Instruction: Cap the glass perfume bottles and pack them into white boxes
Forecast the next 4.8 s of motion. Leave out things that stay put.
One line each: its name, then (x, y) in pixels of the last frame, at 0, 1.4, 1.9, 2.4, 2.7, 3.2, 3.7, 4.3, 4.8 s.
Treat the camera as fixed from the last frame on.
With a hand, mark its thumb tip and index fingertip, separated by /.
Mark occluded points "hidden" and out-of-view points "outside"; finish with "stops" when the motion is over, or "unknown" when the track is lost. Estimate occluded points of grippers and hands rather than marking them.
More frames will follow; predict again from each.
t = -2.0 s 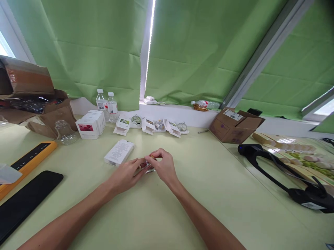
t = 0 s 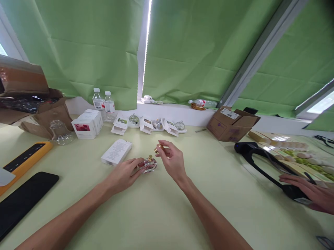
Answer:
gold perfume cap: (161, 147) (150, 158) stops
white perfume box: (117, 151) (117, 151) (117, 151) (117, 151) (118, 151) (125, 153) (126, 159) (128, 167) (128, 169)
left hand: (144, 169)/(147, 164) (144, 168)/(146, 165) (144, 168)/(147, 166) (135, 159)/(135, 151) (128, 156)/(118, 143) (127, 157)/(123, 147) (129, 156)/(122, 149) (133, 162)/(130, 151) (134, 162)/(129, 155)
right hand: (160, 148)/(158, 143) (149, 162)/(146, 153) (148, 162)/(148, 160) (146, 167)/(146, 158) (145, 166)/(151, 166) stops

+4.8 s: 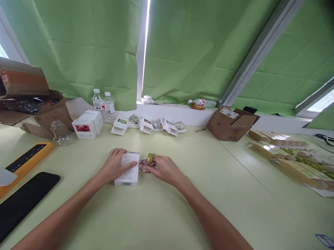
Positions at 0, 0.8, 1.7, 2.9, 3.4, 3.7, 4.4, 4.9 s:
clear glass perfume bottle: (147, 166) (147, 166) (147, 166) (147, 166) (147, 165) (150, 157) (156, 145) (143, 161)
gold perfume cap: (150, 158) (150, 158) (150, 158) (150, 158) (151, 158) (154, 153) (167, 149) (159, 167)
white perfume box: (128, 169) (128, 166) (129, 158) (129, 153) (130, 153) (132, 152) (139, 152) (143, 152)
left hand: (134, 162)/(129, 155) (133, 159)/(125, 148) (122, 149)/(124, 143) (126, 149)/(125, 142) (128, 152)/(126, 144) (129, 153)/(131, 148) (132, 159)/(140, 156) (133, 164)/(140, 165)
right hand: (145, 168)/(151, 167) (145, 168)/(151, 166) (146, 167)/(152, 167) (146, 167)/(152, 167) (147, 168)/(151, 167) (150, 160)/(154, 158) (158, 151)/(161, 144) (147, 169)/(148, 156)

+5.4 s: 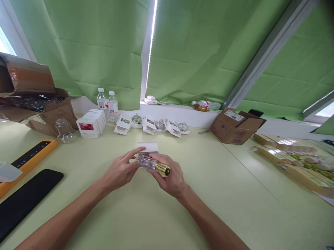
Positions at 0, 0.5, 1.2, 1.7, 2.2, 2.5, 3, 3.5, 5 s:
clear glass perfume bottle: (147, 162) (149, 159) (150, 157) (148, 159) (147, 161) stops
gold perfume cap: (163, 169) (164, 165) (165, 162) (161, 164) (159, 167) (159, 168) (159, 168) (158, 167) (153, 165)
left hand: (136, 165)/(142, 167) (136, 164)/(146, 163) (138, 166)/(146, 162) (139, 166)/(142, 159) (139, 166)/(143, 156) (138, 166)/(142, 158) (139, 166)/(143, 157) (139, 166)/(143, 157) (139, 167)/(147, 158)
right hand: (150, 171)/(152, 157) (153, 166)/(154, 154) (154, 165)/(156, 153) (153, 167)/(153, 155) (153, 168)/(152, 158) (154, 168)/(151, 158) (153, 169)/(151, 159) stops

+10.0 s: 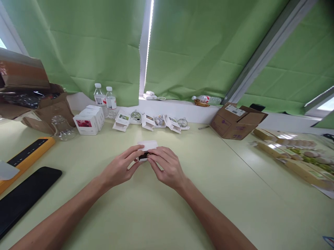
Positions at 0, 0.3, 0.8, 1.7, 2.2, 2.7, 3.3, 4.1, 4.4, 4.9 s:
gold perfume cap: (149, 157) (149, 156) (146, 151) (146, 153) hidden hidden hidden hidden hidden hidden
left hand: (139, 162)/(146, 155) (138, 162)/(145, 154) (136, 157)/(137, 153) (135, 158)/(134, 154) (137, 154)/(133, 154) (137, 151)/(136, 143) (138, 150)/(140, 148) (141, 156)/(140, 147) (140, 157)/(135, 144) (138, 155)/(141, 148)
right hand: (152, 161)/(148, 159) (153, 163)/(151, 163) (157, 156)/(154, 151) (156, 156)/(155, 157) (157, 153)/(154, 155) (156, 152)/(161, 137) (154, 150)/(149, 151) (154, 151)/(151, 147) (156, 151)/(159, 145) (154, 155)/(151, 147)

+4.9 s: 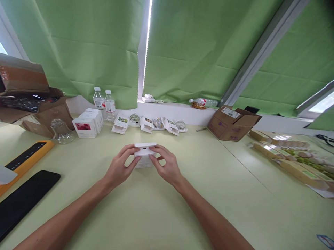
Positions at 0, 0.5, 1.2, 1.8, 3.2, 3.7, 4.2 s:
left hand: (137, 158)/(140, 150) (137, 157)/(140, 153) (137, 157)/(137, 145) (138, 158)/(140, 150) (137, 157)/(141, 152) (136, 158)/(140, 153) (136, 157)/(137, 160)
right hand: (153, 157)/(149, 149) (153, 156)/(152, 149) (152, 156)/(154, 142) (153, 156)/(150, 148) (152, 157)/(149, 149) stops

